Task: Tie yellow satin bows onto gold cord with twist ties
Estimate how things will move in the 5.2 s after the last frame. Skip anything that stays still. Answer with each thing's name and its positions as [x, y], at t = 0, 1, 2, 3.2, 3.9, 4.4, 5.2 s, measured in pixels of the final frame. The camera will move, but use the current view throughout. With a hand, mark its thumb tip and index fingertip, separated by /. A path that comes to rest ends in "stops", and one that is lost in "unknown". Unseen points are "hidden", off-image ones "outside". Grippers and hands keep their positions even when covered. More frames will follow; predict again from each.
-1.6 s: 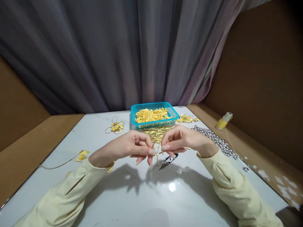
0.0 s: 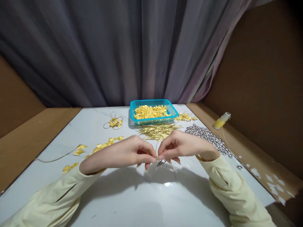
yellow satin bow: [131, 149] [131, 149] [131, 149] [131, 149] [131, 149] [137, 145] [167, 138]
gold cord loop with silver bead: [157, 152] [156, 152] [156, 152] [154, 146] [162, 139] [165, 143] [165, 141]
left hand: [156, 161]/[155, 169] [154, 161]/[155, 169] [155, 161]/[155, 168] [151, 141]/[149, 149] [143, 139]/[142, 137] [137, 146]/[131, 153] [161, 145]/[154, 155]
right hand: [161, 161]/[160, 163] [162, 162]/[161, 164] [162, 163]/[159, 162] [165, 143]/[156, 138] [173, 134]/[167, 136] [169, 136]/[165, 142] [170, 139]/[165, 145]

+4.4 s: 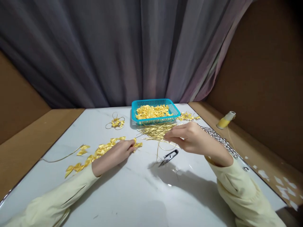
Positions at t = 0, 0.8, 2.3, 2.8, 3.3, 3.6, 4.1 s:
yellow satin bow: [137, 146] [161, 142] [166, 141] [167, 138] [169, 136] [168, 136] [169, 140]
left hand: [138, 146]/[132, 153] [161, 146]/[154, 156] [167, 138]/[162, 149] [171, 142]/[169, 149] [166, 138]/[164, 145] [166, 138]/[164, 145] [167, 140]/[167, 145]
right hand: [170, 136]/[166, 143] [171, 140]/[166, 146] [174, 139]/[171, 145] [174, 139]/[171, 145] [171, 138]/[173, 134] [168, 140]/[171, 139] [168, 141]/[171, 143]

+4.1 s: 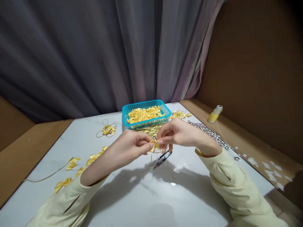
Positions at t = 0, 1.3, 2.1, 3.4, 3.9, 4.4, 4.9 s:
yellow satin bow: [155, 144] [150, 139] [150, 139] [151, 148] [150, 150] [145, 137] [145, 134]
gold cord loop with silver bead: [157, 147] [158, 143] [157, 142] [155, 148] [154, 151] [150, 140] [146, 139]
left hand: [153, 144]/[156, 148] [155, 140]/[154, 144] [155, 138]/[155, 144] [152, 145]/[150, 153] [151, 148]/[147, 158] [146, 137]/[146, 145] [141, 137]/[145, 140]
right hand: [155, 145]/[158, 146] [163, 134]/[157, 140] [164, 134]/[157, 140] [170, 141]/[160, 148] [163, 143]/[157, 152] [157, 130]/[155, 133] [145, 143]/[142, 145]

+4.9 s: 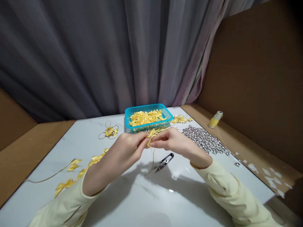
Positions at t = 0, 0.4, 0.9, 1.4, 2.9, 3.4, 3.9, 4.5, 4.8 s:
yellow satin bow: [151, 137] [151, 139] [152, 140] [151, 143] [153, 154] [153, 147] [155, 143] [152, 128] [132, 111]
gold cord loop with silver bead: [151, 141] [152, 143] [153, 144] [154, 150] [154, 162] [152, 153] [156, 150] [141, 134] [116, 109]
left hand: [147, 139]/[151, 143] [147, 141]/[151, 145] [148, 143]/[152, 145] [149, 147]/[146, 156] [152, 154]/[153, 167] [152, 147]/[156, 155] [156, 143]/[160, 149] [149, 132]/[148, 139] [123, 119]/[126, 114]
right hand: [150, 145]/[148, 148] [148, 147]/[151, 151] [151, 147]/[156, 151] [167, 131]/[172, 139] [159, 150]/[161, 153] [159, 151]/[163, 157] [156, 151]/[158, 161] [148, 154]/[153, 163] [166, 133]/[158, 126]

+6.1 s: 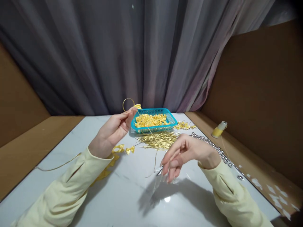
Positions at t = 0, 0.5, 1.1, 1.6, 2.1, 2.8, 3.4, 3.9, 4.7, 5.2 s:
yellow satin bow: [136, 108] [135, 106] [146, 113] [161, 131] [163, 132] [163, 132] [163, 132] [164, 135] [162, 136] [156, 122]
gold cord loop with silver bead: [128, 106] [128, 105] [141, 117] [152, 135] [152, 135] [152, 135] [150, 135] [151, 138] [152, 140] [151, 128]
left hand: [129, 113]/[135, 106] [132, 110]/[135, 106] [145, 116]/[148, 122] [158, 130]/[159, 141] [159, 132]/[158, 142] [160, 132]/[160, 141] [160, 133]/[157, 142] [163, 138]/[159, 145] [159, 136]/[161, 143] [154, 124]/[155, 132]
right hand: [174, 168]/[162, 166] [157, 172]/[153, 176] [163, 177]/[151, 175] [173, 144]/[170, 146] [179, 143]/[177, 149] [179, 144]/[179, 151] [176, 143]/[175, 149] [174, 143]/[175, 151] [173, 142]/[175, 150] [166, 147]/[168, 153]

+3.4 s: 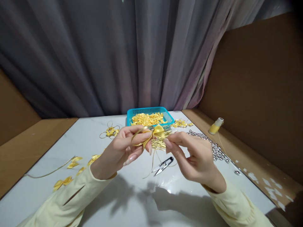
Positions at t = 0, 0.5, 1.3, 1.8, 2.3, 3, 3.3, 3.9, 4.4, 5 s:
yellow satin bow: [155, 134] [156, 138] [154, 138] [149, 123] [143, 117] [157, 134] [165, 142] [167, 144] [161, 142] [160, 143]
gold cord loop with silver bead: [142, 137] [142, 141] [144, 144] [143, 129] [139, 124] [148, 138] [155, 143] [156, 145] [154, 142] [154, 144]
left hand: [153, 135]/[150, 145] [155, 141]/[151, 149] [152, 138]/[153, 146] [146, 126]/[147, 134] [139, 122]/[144, 119] [154, 136]/[154, 144] [162, 141]/[156, 155] [165, 144]/[159, 159] [159, 141]/[157, 150] [158, 143]/[159, 148]
right hand: [170, 145]/[169, 151] [167, 146]/[169, 153] [167, 144]/[169, 152] [159, 150]/[162, 156] [148, 178]/[150, 184] [177, 150]/[176, 155] [178, 154]/[178, 160] [179, 152]/[179, 159] [167, 146]/[168, 152] [166, 147]/[166, 153]

